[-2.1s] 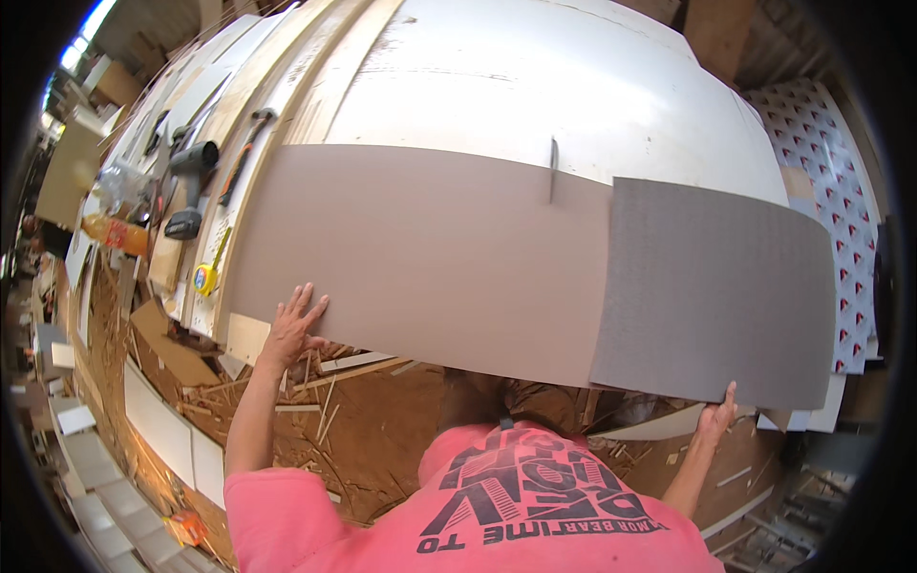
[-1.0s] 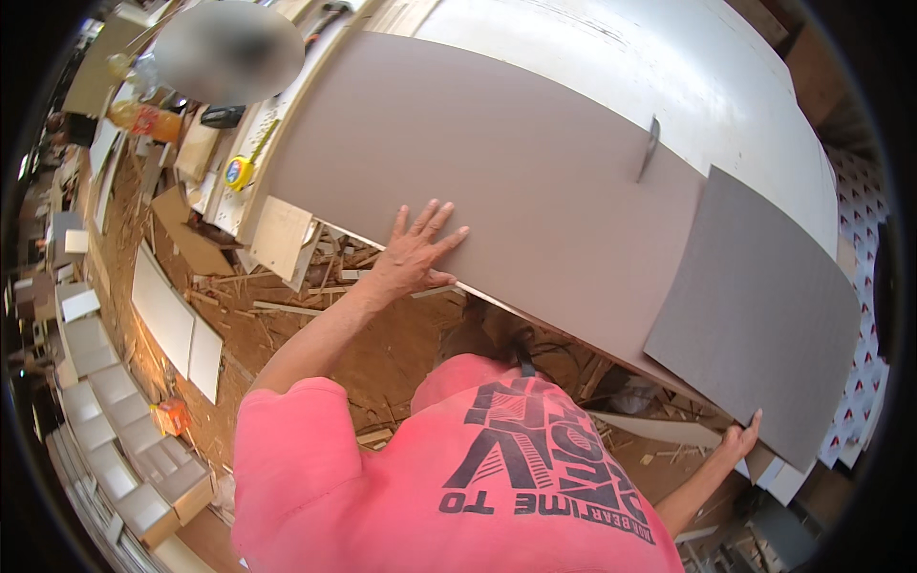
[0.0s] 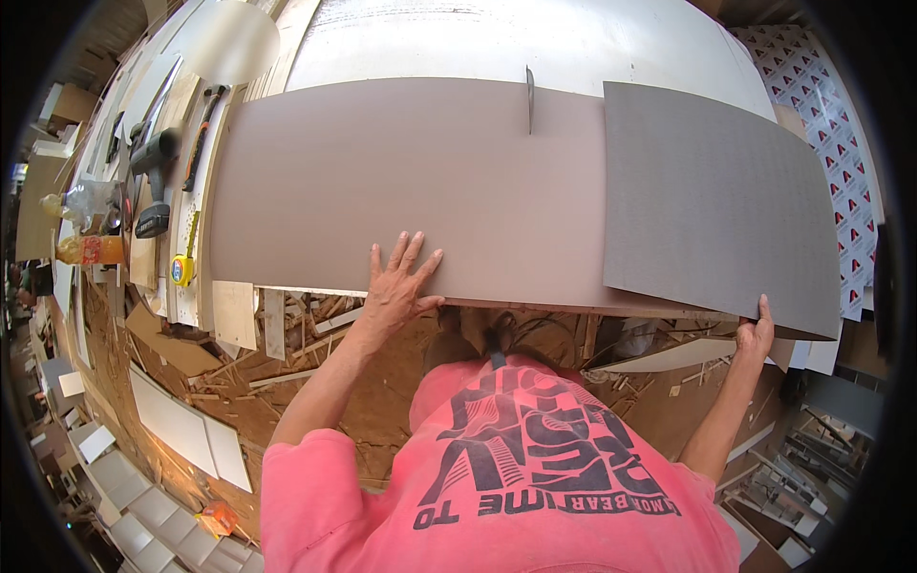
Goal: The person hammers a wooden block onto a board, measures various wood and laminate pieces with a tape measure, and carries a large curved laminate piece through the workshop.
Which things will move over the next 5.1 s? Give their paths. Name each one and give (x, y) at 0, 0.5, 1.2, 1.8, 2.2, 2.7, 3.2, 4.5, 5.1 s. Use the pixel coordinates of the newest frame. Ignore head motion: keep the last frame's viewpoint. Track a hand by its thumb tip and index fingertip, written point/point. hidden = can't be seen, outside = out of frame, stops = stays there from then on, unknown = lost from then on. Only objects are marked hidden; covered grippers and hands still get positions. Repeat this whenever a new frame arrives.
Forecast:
long taupe laminate sheet with gray back: (537, 201) (537, 191) (527, 158) (525, 130) (527, 113) (554, 88) (686, 93) (709, 490) (688, 515)
taupe laminate panel: hidden hidden hidden hidden hidden hidden (394, 50) (832, 259) (745, 348)
left hand: (440, 304)/(438, 254) (440, 299)/(426, 244) (446, 255)/(428, 197) (448, 216)/(427, 161) (453, 195)/(432, 143) (452, 162)/(433, 113) (459, 131)/(435, 83) (798, 285)/(808, 287) (695, 351)/(695, 328)
right hand: (762, 297)/(760, 297) (749, 302)/(750, 302) (748, 264)/(745, 262) (746, 230)/(742, 231) (747, 216)/(745, 217) (742, 182)/(743, 186) (737, 158)/(738, 166) (702, 564)/(702, 564) outside

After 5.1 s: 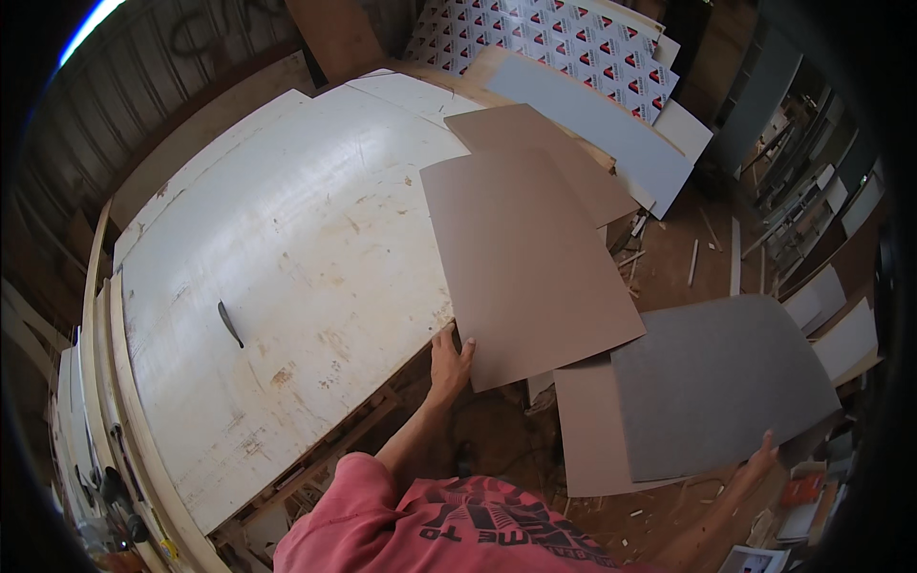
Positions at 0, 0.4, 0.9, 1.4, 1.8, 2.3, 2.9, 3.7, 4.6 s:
long taupe laminate sheet with gray back: (709, 390) (696, 384) (732, 394) (588, 415) (302, 425) (319, 493) (289, 535) (360, 436) (279, 471)
taupe laminate panel: (527, 268) (608, 290) stops
left hand: (467, 337)/(452, 322) (700, 439)/(720, 396) (581, 444)/(594, 407) (396, 452)/(419, 422) (256, 529)/(256, 512) outside/(258, 567) (204, 565)/(208, 558) (185, 564)/(186, 559) (216, 548)/(196, 541)
right hand: (770, 432)/(776, 430) (766, 418)/(773, 413) (830, 443)/(837, 433) unknown

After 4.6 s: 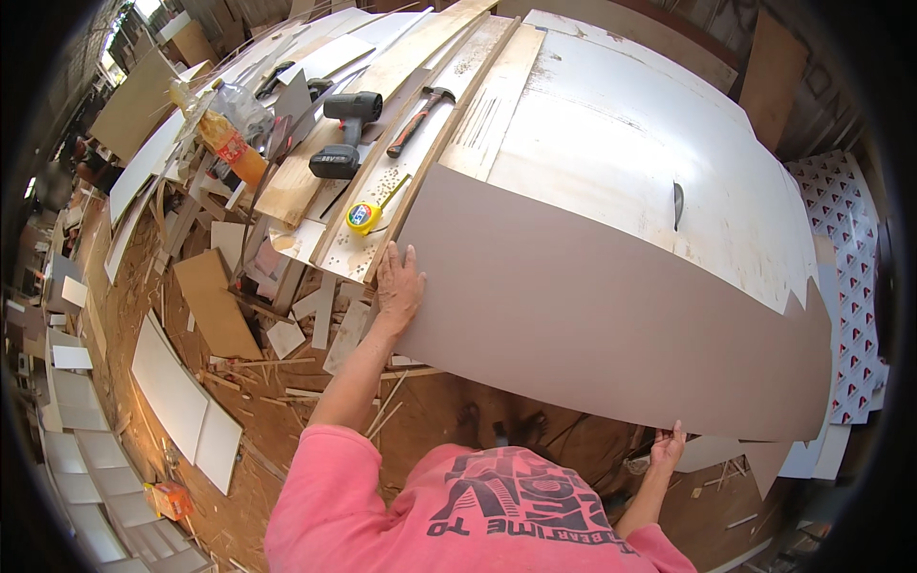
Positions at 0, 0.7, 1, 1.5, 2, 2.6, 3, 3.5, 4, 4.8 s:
long taupe laminate sheet with gray back: (616, 322) (620, 316) (611, 318) (598, 326) (603, 328) (614, 319) (608, 294) (601, 281) (610, 257) (624, 241)
left hand: (419, 276)/(407, 247) (439, 255)/(434, 229) (439, 252)/(435, 227) (438, 316)/(428, 280) (456, 224)/(446, 197) (455, 207)/(451, 181) (467, 183)/(460, 159) (471, 174)/(464, 151) (484, 145)/(476, 127) (478, 161)/(473, 140)
right hand: (678, 421)/(682, 416) (649, 415)/(648, 409) (647, 419)/(645, 413) (647, 422)/(644, 416) (610, 414)/(604, 413) (605, 396)/(596, 397) (612, 361)/(606, 367) (582, 333)/(577, 342) (588, 294)/(583, 302) (594, 263)/(590, 273)

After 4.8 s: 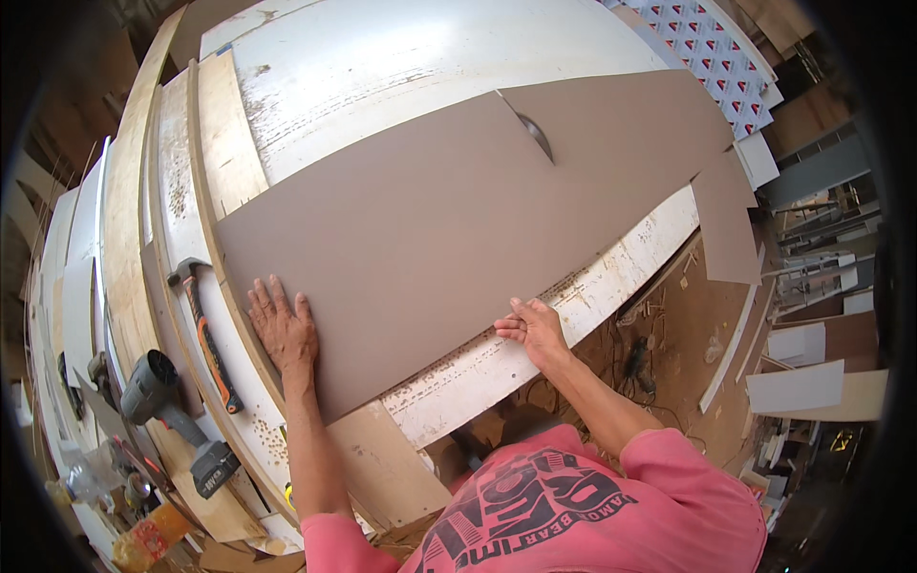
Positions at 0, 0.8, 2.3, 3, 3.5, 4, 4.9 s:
long taupe laminate sheet with gray back: (494, 208) (493, 157) (606, 89) stops
taupe laminate panel with gray back: hidden hidden (390, 152) (780, 295) (738, 479) (766, 543) (725, 488)
right hand: (516, 297)/(518, 308) (468, 228)/(467, 238) (469, 177)/(472, 185) (833, 384)/(827, 372) (754, 465)/(755, 470) (753, 544)/(755, 552) (741, 494)/(737, 502)

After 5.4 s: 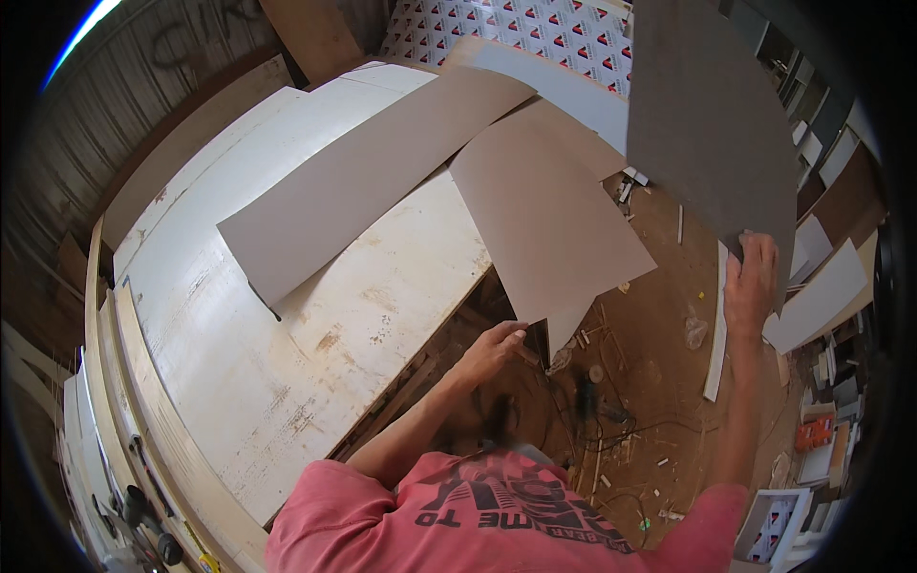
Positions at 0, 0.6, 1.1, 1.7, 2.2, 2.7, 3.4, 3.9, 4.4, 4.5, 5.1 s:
long taupe laminate sheet with gray back: (365, 172) (365, 172) (385, 165) (367, 179) (366, 144) (392, 130) (382, 180) (364, 90) (692, 220) (729, 263) (757, 367)
taupe laminate panel with gray back: (709, 122) (541, 207) (550, 216) stops
left hand: (522, 332)/(524, 325) (344, 276)/(346, 284) (312, 267)/(313, 276) (289, 226)/(291, 227) (316, 183)/(320, 182) (321, 167)/(329, 165) (269, 264)/(278, 247) (201, 352)/(208, 315) (625, 178)/(627, 162) (689, 194)/(682, 182) (745, 301)/(741, 302)
right hand: (740, 252)/(744, 237) (586, 266)/(570, 251) (612, 297)/(605, 277) (533, 381)/(521, 373) (449, 323)/(453, 309) (442, 328)/(454, 308) (472, 158)/(452, 167) (494, 43)/(511, 35) (815, 303)/(822, 293) (810, 346)/(822, 344) (758, 437)/(762, 447)

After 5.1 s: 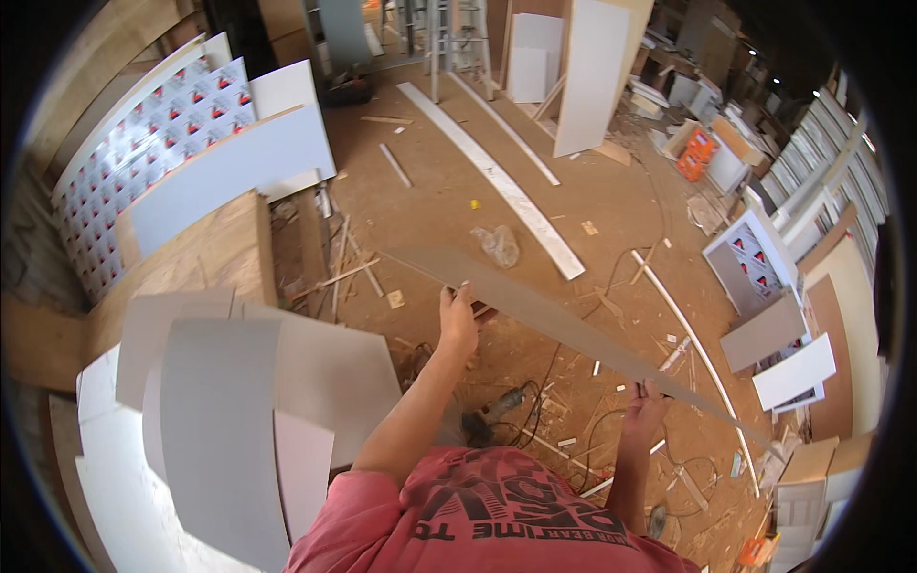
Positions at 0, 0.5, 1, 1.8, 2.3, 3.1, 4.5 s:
long taupe laminate sheet with gray back: (566, 327) (480, 186) (383, 92) (383, 51) (378, 59) (325, 44) (267, 60)
left hand: (466, 284)/(465, 279) (485, 192)/(495, 197) (419, 93)/(424, 95) (376, 15)/(381, 18) outside (305, 25)/(306, 27) (245, 66)/(245, 69)
right hand: (647, 381)/(664, 373) (533, 222)/(542, 221) (465, 124)/(470, 109) (422, 55)/(425, 56) (392, 58)/(397, 59) (344, 40)/(348, 41) (275, 57)/(275, 57)

